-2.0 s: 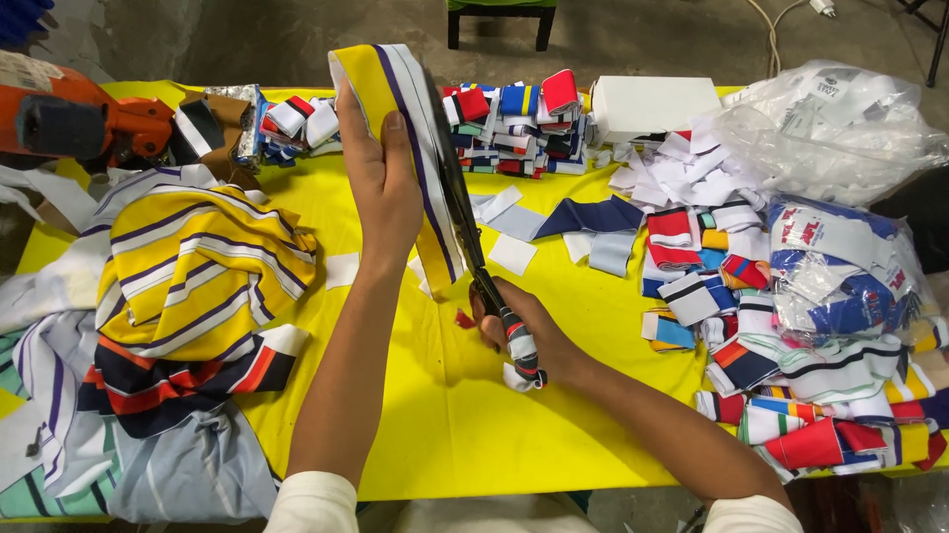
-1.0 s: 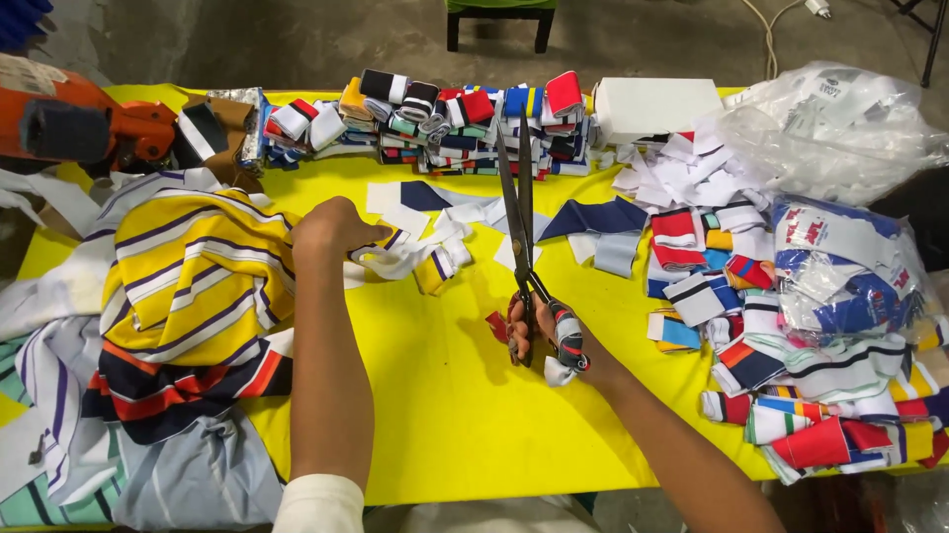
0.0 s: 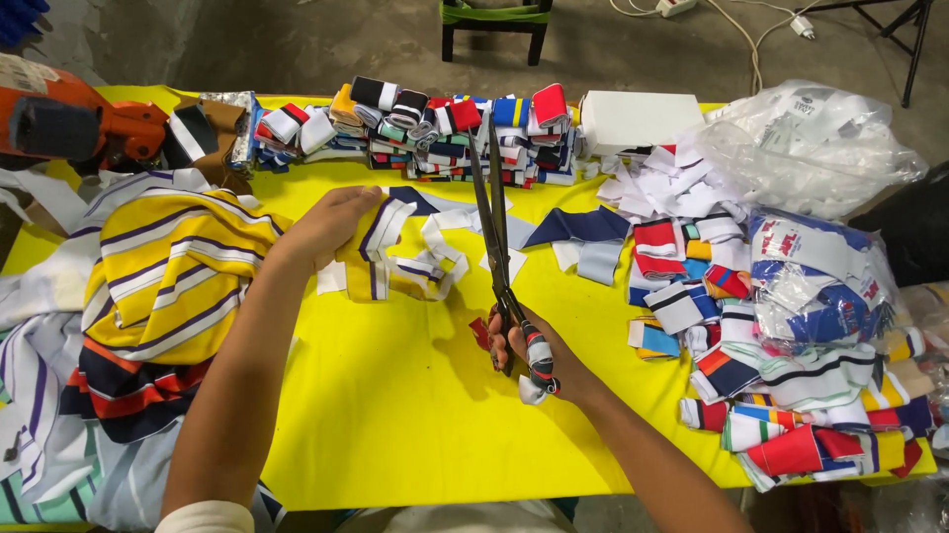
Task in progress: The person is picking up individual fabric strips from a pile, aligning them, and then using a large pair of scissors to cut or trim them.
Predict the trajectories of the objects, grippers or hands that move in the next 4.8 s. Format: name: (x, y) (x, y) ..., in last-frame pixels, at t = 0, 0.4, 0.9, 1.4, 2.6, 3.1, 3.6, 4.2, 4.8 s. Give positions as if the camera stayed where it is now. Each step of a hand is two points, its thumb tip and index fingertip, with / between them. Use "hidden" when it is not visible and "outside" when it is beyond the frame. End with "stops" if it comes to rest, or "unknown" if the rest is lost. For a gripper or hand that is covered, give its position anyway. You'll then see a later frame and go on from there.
large black scissors: (501, 284) (482, 298) (459, 315) (462, 317) (499, 300) (469, 299) (488, 296) stops
yellow, white and purple striped fabric strip: (374, 241) (376, 195) (357, 172) (360, 159) (448, 204) (407, 174) (448, 182) stops
left hand: (363, 189)/(368, 202) (348, 132)/(343, 130) (316, 121)/(342, 133) (329, 119)/(354, 112) (470, 171)/(418, 147) (411, 145)/(394, 143) (467, 171)/(446, 147) (426, 161)/(420, 144) (418, 157)/(414, 141)
right hand: (504, 329)/(484, 327) (491, 369)/(470, 352) (489, 365)/(463, 369) (478, 359)/(466, 358) (501, 318)/(488, 335) (485, 377)/(470, 365) (472, 369)/(465, 344) (475, 375)/(465, 351) (486, 382)/(476, 361)

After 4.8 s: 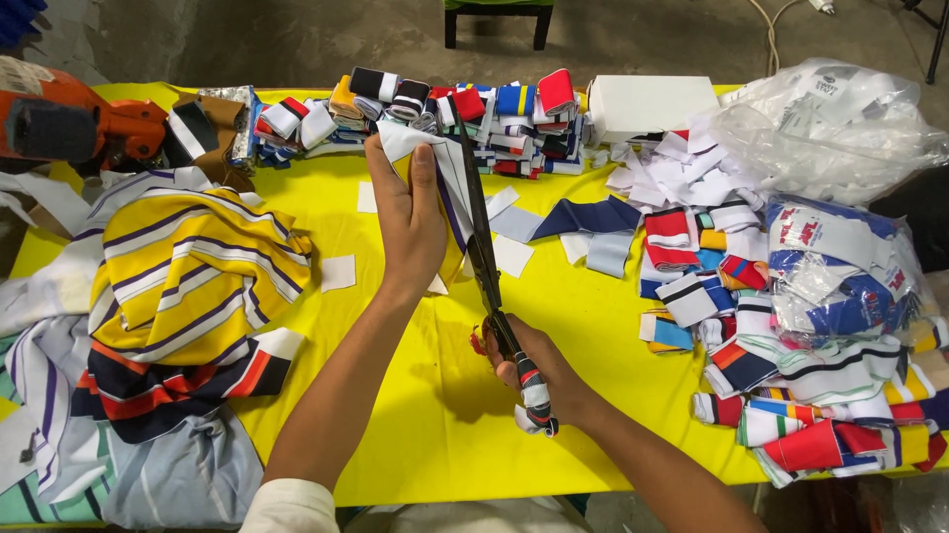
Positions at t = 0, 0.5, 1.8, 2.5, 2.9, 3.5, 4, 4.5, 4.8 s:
large black scissors: (489, 286) (486, 283) (487, 282) (506, 285) (507, 285) (509, 286) (515, 283) (508, 284) (497, 287)
yellow, white and purple striped fabric strip: (442, 178) (440, 177) (444, 178) (472, 193) (474, 193) (476, 194) (492, 200) (485, 209) (472, 219)
left hand: (414, 151)/(410, 134) (417, 150)/(408, 129) (422, 153)/(420, 134) (460, 175)/(454, 152) (465, 177)/(459, 154) (465, 176)/(457, 153) (488, 181)/(486, 152) (473, 172)/(487, 185) (465, 175)/(461, 165)
right hand: (490, 381)/(479, 360) (490, 359)/(490, 358) (491, 367)/(490, 366) (496, 366)/(502, 360) (499, 365)/(498, 353) (502, 352)/(501, 352) (510, 336)/(492, 321) (495, 352)/(498, 333) (482, 369)/(494, 347)

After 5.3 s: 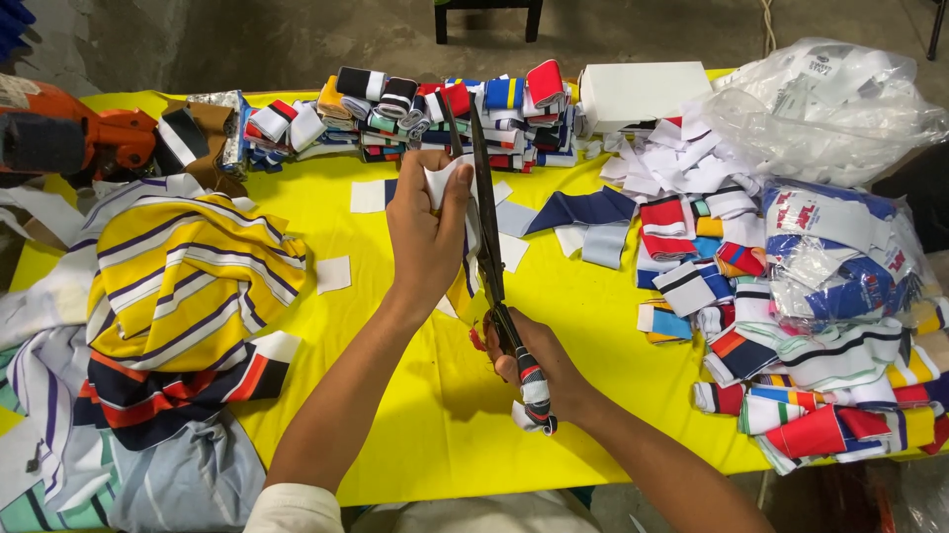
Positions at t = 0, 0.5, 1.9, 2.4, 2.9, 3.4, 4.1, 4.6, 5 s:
large black scissors: (492, 281) (490, 277) (503, 249) (475, 268) (470, 284) (454, 299) (466, 288) stops
yellow, white and purple striped fabric strip: (467, 219) (460, 220) (468, 227) (419, 214) (392, 171) (394, 206) (408, 208) stops
left hand: (464, 174)/(457, 171) (442, 162)/(442, 162) (460, 203)/(462, 208) (411, 176)/(421, 178) (391, 165)/(395, 159) (395, 178)/(393, 141) (410, 184)/(410, 196) (389, 180)/(403, 184) (407, 189)/(408, 195)
right hand: (489, 371)/(474, 350) (491, 359)/(491, 347) (501, 320)/(502, 333) (480, 323)/(479, 337) (474, 337)/(472, 354) (469, 371)/(456, 362) (482, 381)/(466, 353) (488, 375)/(477, 363) (475, 351)/(468, 357)

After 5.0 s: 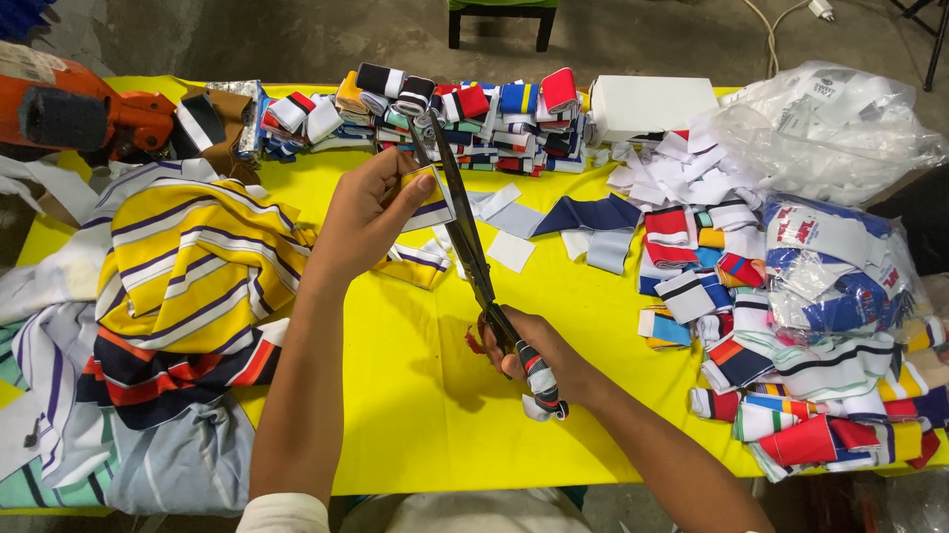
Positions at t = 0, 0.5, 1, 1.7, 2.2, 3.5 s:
large black scissors: (479, 281) (480, 277) (481, 277) (480, 276) (482, 278) (496, 333)
yellow, white and purple striped fabric strip: (424, 200) (425, 197) (426, 201) (424, 201) (428, 206) (330, 227)
left hand: (427, 182)/(426, 188) (426, 180)/(427, 185) (427, 182)/(428, 188) (427, 183)/(426, 185) (433, 191)/(430, 189) (445, 239)/(436, 188)
right hand: (485, 342)/(476, 349) (489, 347)/(491, 349) (488, 351)/(492, 347) (488, 346)/(494, 348) (491, 351)/(495, 348) (559, 371)/(543, 340)

